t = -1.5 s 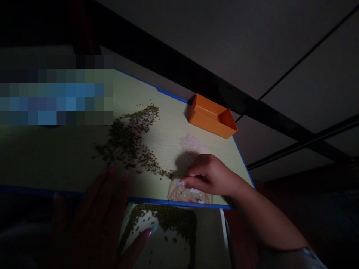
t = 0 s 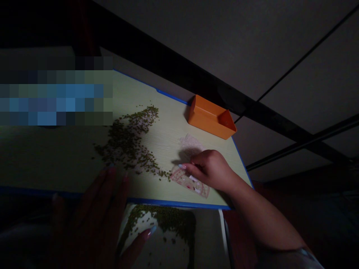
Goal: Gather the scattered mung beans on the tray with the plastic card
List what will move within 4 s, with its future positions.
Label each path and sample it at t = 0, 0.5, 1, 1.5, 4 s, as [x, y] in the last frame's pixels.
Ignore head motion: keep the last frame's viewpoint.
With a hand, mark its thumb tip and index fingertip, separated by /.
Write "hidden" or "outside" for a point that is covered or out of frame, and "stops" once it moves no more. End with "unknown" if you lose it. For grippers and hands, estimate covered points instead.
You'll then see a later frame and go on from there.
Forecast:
clear pink plastic protractor card: [191, 182] [192, 176] [191, 170] [186, 159] [195, 173]
right hand: [182, 167]/[192, 174] [185, 162]/[195, 170] [187, 155]/[194, 162] [184, 148]/[193, 152] [200, 171]/[193, 169]

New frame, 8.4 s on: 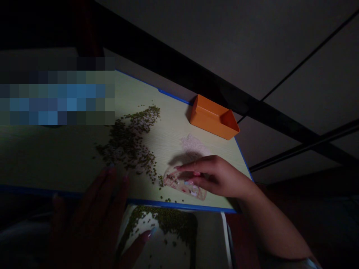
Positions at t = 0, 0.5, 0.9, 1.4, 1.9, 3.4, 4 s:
clear pink plastic protractor card: [185, 184] [186, 188] [188, 189] [186, 184] [184, 185] [178, 194] [186, 180]
right hand: [189, 184]/[175, 173] [189, 188]/[175, 179] [191, 188]/[176, 180] [190, 182]/[177, 173] [189, 182]/[174, 176] [182, 192]/[166, 184] [192, 179]/[178, 170]

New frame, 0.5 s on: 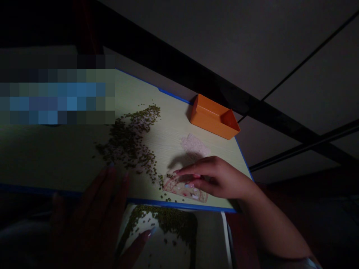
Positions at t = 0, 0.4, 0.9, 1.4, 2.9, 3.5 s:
clear pink plastic protractor card: [186, 188] [188, 188] [187, 184] [184, 184] [178, 194] [186, 179]
right hand: [189, 188]/[175, 179] [192, 187]/[176, 179] [191, 182]/[177, 172] [189, 182]/[174, 176] [183, 191]/[167, 183] [192, 178]/[179, 169]

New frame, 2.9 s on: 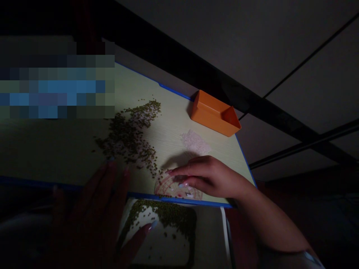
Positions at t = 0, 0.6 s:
clear pink plastic protractor card: [178, 189] [186, 175]
right hand: [183, 187]/[167, 179] [193, 174]/[179, 165]

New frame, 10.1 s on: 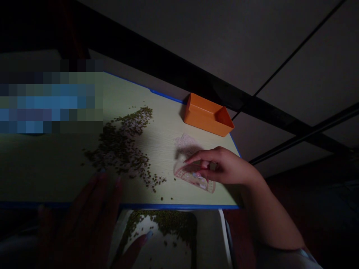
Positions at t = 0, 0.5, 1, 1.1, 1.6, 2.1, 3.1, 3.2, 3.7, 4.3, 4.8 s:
clear pink plastic protractor card: [195, 175] [193, 156] [188, 166] [191, 167] [194, 173] [193, 187] [184, 192] [185, 194] [182, 186] [180, 188] [180, 194]
right hand: [198, 175]/[187, 166] [197, 155]/[187, 148] [190, 163]/[177, 159] [192, 163]/[181, 160] [195, 169]/[185, 168] [193, 179]/[184, 179] [184, 184]/[170, 181] [185, 187]/[171, 184] [183, 178]/[171, 175] [181, 180]/[167, 174] [179, 187]/[167, 181]

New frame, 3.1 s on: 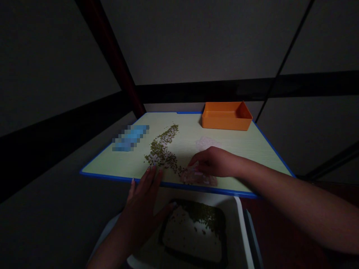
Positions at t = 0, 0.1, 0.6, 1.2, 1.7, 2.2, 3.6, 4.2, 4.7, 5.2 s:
clear pink plastic protractor card: [199, 176] [200, 177] [197, 172] [194, 172] [195, 177] [193, 180] [198, 161] [198, 165] [199, 161] [197, 167]
right hand: [198, 170]/[189, 169] [198, 172]/[189, 170] [195, 164]/[189, 165] [193, 166]/[186, 164] [192, 170]/[186, 169] [191, 172]/[183, 170] [197, 155]/[191, 155] [195, 160]/[189, 159] [198, 156]/[192, 155] [195, 163]/[190, 161]

